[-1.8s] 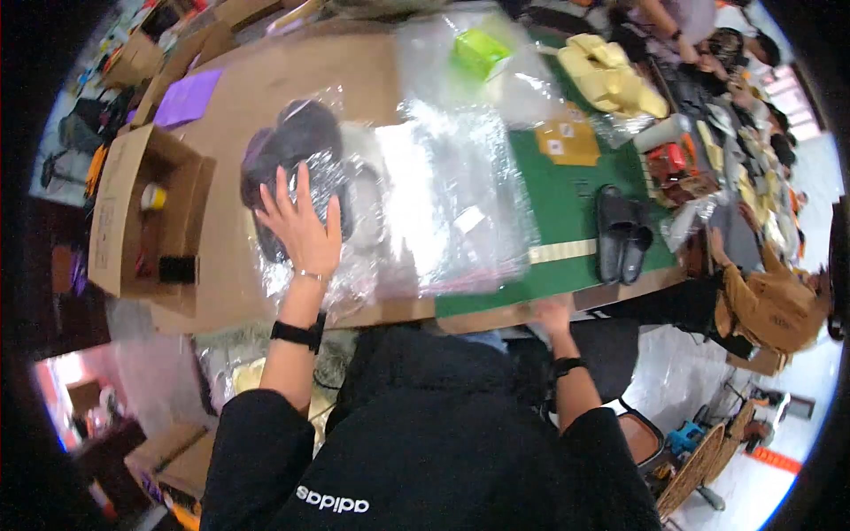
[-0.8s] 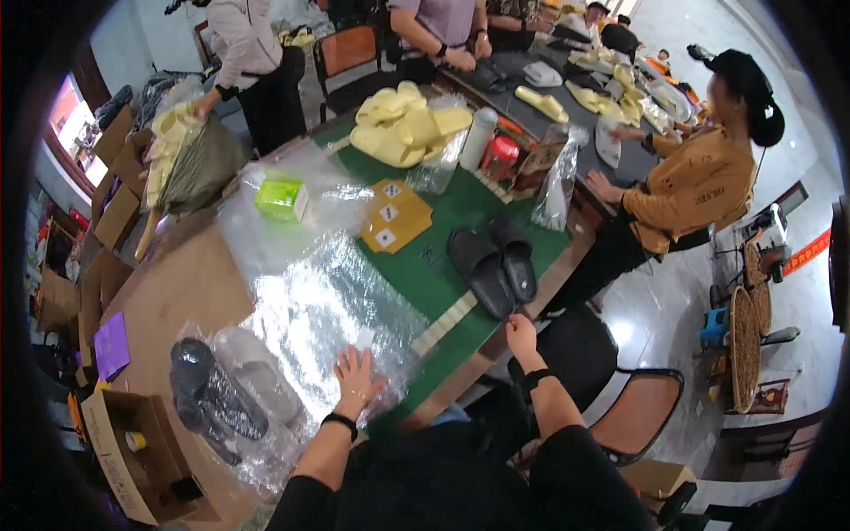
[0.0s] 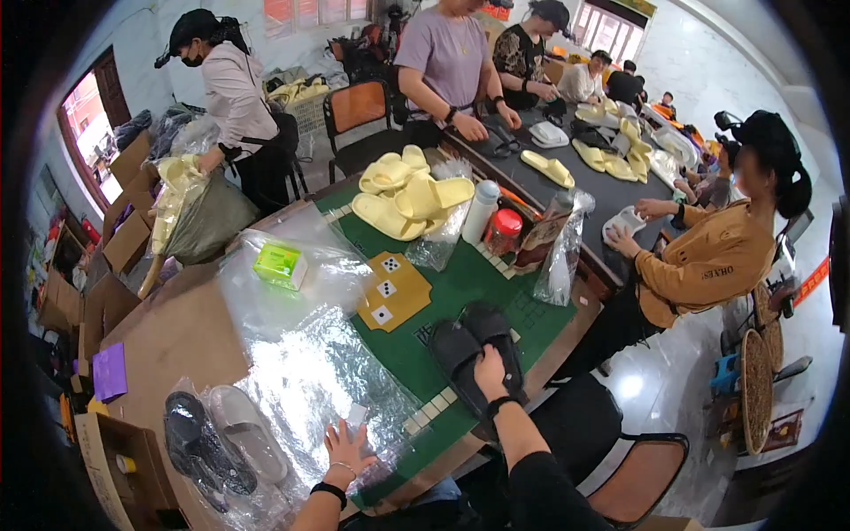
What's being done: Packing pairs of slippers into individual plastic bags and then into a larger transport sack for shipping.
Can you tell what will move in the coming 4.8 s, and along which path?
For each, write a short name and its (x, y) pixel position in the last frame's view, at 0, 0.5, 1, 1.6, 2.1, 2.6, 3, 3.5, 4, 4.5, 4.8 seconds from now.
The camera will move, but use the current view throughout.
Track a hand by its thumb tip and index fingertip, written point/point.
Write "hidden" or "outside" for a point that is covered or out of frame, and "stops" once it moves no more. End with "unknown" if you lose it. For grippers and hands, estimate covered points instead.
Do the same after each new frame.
pair of black slippers: (475, 356) (426, 451) (424, 461) (396, 478) (418, 499) (392, 478) (359, 458) (333, 451) (334, 437) (325, 448) (302, 471)
clear plastic bag with white label: (332, 392) (332, 392) (332, 392) (335, 399) (336, 405) (342, 406) (328, 415) (350, 427) (379, 390) (381, 400) (360, 428)
left hand: (376, 460)/(364, 427) (375, 476)/(359, 443) (358, 463)/(356, 443) (356, 466)/(359, 446) (347, 432)/(351, 441) (367, 456)/(371, 438) (371, 475)/(377, 454) (417, 522)/(434, 510) (356, 489)/(289, 451) (301, 452)/(331, 438) (358, 462)/(368, 440)
right hand: (481, 356)/(484, 350) (450, 435)/(460, 422) (470, 443)/(468, 423) (436, 456)/(433, 440) (480, 465)/(476, 453) (439, 454)/(434, 438) (400, 439)/(401, 428) (361, 437)/(363, 421) (386, 407)/(396, 392) (371, 421)/(378, 412) (324, 429)/(335, 421)

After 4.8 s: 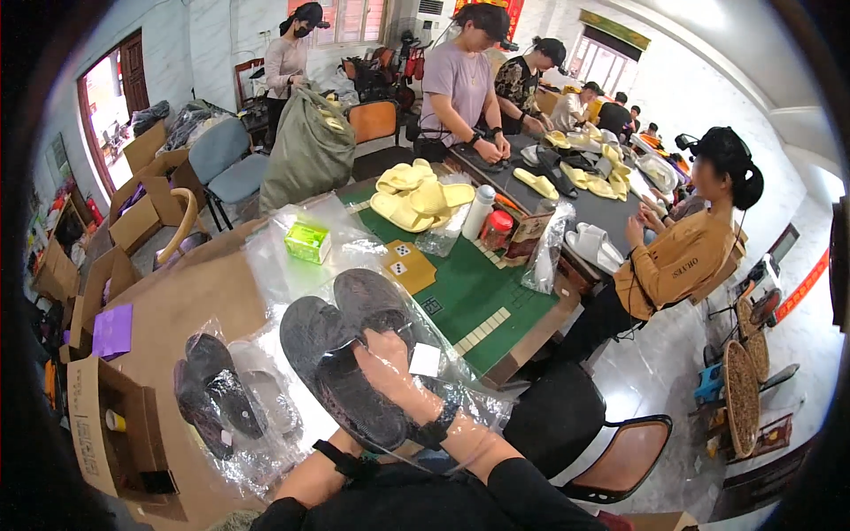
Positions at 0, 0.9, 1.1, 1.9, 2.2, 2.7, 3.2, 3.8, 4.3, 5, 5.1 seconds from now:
pair of black slippers: (352, 348) (313, 342) (340, 357) (194, 364) (209, 388) (227, 394) (230, 397) (200, 386) (185, 528) outside outside
clear plastic bag with white label: (379, 365) (334, 348) (352, 372) (201, 375) (223, 404) (236, 409) (237, 408) (218, 377) (200, 505) outside outside
bagged pair of dark slippers: (216, 393) (216, 393) (216, 393) hidden hidden (238, 351) (214, 380) (198, 378) (169, 491) outside outside
left hand: (381, 381)/(389, 367) (323, 357)/(328, 348) (331, 379)/(332, 368) (180, 450)/(181, 416) (219, 434)/(198, 432) (222, 438)/(234, 439) (226, 448)/(238, 454) outside outside outside outside
right hand: (357, 346)/(366, 341) (466, 338)/(471, 312) (385, 384)/(389, 358) (230, 400)/(238, 378) (247, 418)/(262, 381) (265, 422)/(279, 412) (262, 414)/(270, 403) (232, 382)/(229, 373) (210, 495)/(211, 497) outside outside

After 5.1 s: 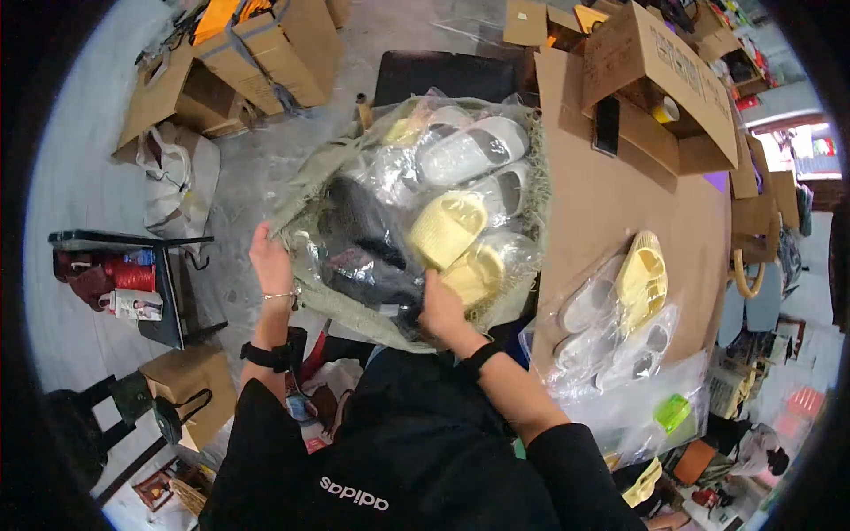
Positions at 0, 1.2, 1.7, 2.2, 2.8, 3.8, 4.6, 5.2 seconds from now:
pair of black slippers: (369, 252) hidden hidden hidden (324, 216) stops
bagged pair of light gray slippers: (618, 335) (625, 330) (646, 353) (637, 288) (413, 190) stops
bagged pair of yellow slippers: (641, 281) (641, 281) (641, 281) (641, 281) (641, 281) (623, 268) (520, 276) (387, 261)
bagged pair of white slippers: (587, 305) (587, 305) (587, 305) (587, 305) (587, 305) (561, 311) (602, 226) (477, 239)
large green woven sack: (409, 226) (523, 261) (523, 261) (523, 261) (440, 226) (475, 232) (396, 220) (412, 220)
left hand: (284, 248)/(283, 228) (595, 320)/(615, 298) (613, 325)/(613, 309) (542, 294)/(524, 251) (351, 208)/(331, 182) (403, 251)/(406, 216) (397, 336)/(405, 314) (411, 298)/(413, 228)
right hand: (430, 304)/(434, 275) (594, 358)/(586, 361) (621, 372)/(630, 368) (559, 370)/(591, 341) (531, 295)/(532, 296) (578, 327)/(585, 349) (630, 318)/(628, 303) (465, 275)/(486, 264)

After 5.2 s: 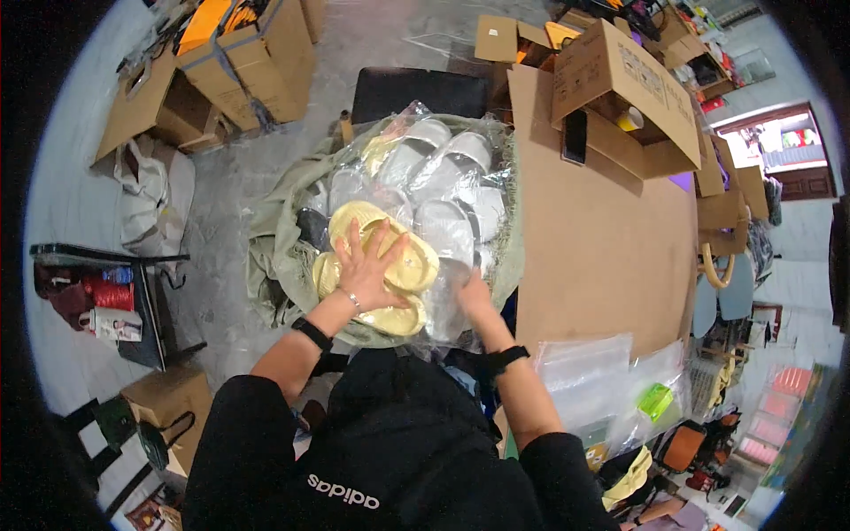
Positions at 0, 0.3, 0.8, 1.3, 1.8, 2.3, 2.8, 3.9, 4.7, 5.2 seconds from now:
bagged pair of yellow slippers: (376, 268) (381, 253) (388, 256) (384, 253) (388, 249) (410, 242) hidden hidden (390, 288) (390, 288)
bagged pair of white slippers: (458, 246) (463, 247) (465, 262) stops
pair of white slippers: hidden hidden (516, 506) (516, 506) (516, 506) (516, 506) (514, 503) (565, 412) (567, 422) (567, 422)
large green woven sack: (392, 232) (392, 232) (443, 239) (455, 249) (458, 251) (473, 244) (495, 240) (447, 217) (395, 232) (397, 240)
left hand: (402, 302)/(403, 235) (408, 281)/(408, 215) (413, 280)/(436, 224) (421, 274)/(442, 224) (427, 303)/(463, 275) (441, 316)/(459, 296) (486, 323)/(477, 309) (481, 319)/(482, 293) (281, 255)/(285, 249) (278, 358)/(277, 360)
right hand: (450, 280)/(469, 268) (456, 312)/(480, 279) (467, 317)/(471, 300) (485, 339)/(487, 338) (486, 339)/(496, 329) (521, 465)/(525, 463) (506, 504)/(507, 524) (556, 406)/(560, 413) (497, 265)/(527, 246) (508, 255)/(508, 245)

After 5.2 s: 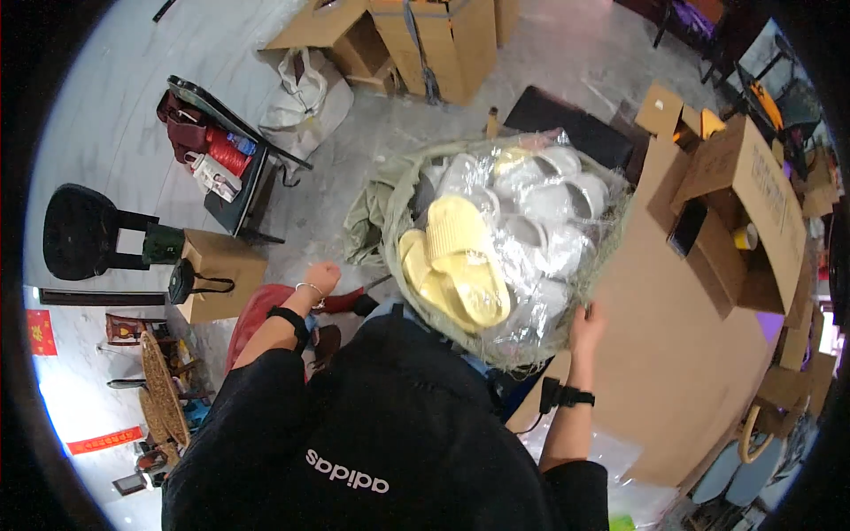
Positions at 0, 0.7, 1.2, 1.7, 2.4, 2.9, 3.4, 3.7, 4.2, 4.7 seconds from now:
large green woven sack: (498, 246) (518, 243) (522, 245) (520, 245) (518, 273) (518, 273) (533, 243) (521, 269) (534, 240) (517, 244)
left hand: (337, 267)/(335, 269) (352, 212)/(360, 219) (396, 226)/(403, 233) (317, 225)/(321, 228) (341, 160)/(340, 163) (363, 137)/(361, 136) (506, 151)/(511, 144) (500, 165)/(504, 162) (497, 146)/(505, 147) (515, 134)/(517, 139)
right hand: (579, 307)/(585, 299) (550, 346)/(580, 358) (529, 342)/(561, 349) (546, 363)/(575, 371) (352, 348)/(353, 345) (325, 326)/(326, 323) (418, 282)/(425, 303) (374, 262)/(375, 287) (435, 269)/(439, 309) (472, 336)/(473, 343)

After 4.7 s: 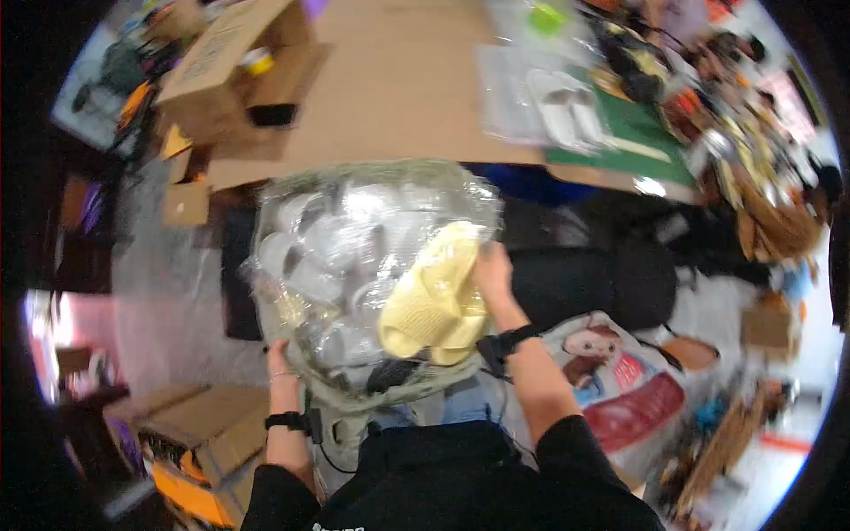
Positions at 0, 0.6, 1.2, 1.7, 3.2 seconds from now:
large green woven sack: (375, 279) (394, 292) (412, 283) (410, 294) (423, 325)
left hand: (283, 339)/(287, 335) (248, 389)/(252, 371) (252, 255)/(222, 241) (248, 203)/(249, 201) (360, 428)/(355, 420)
right hand: (478, 253)/(483, 247) (565, 257)/(544, 248) (562, 287)/(549, 278) (544, 325)/(541, 311) (479, 393)/(498, 365)

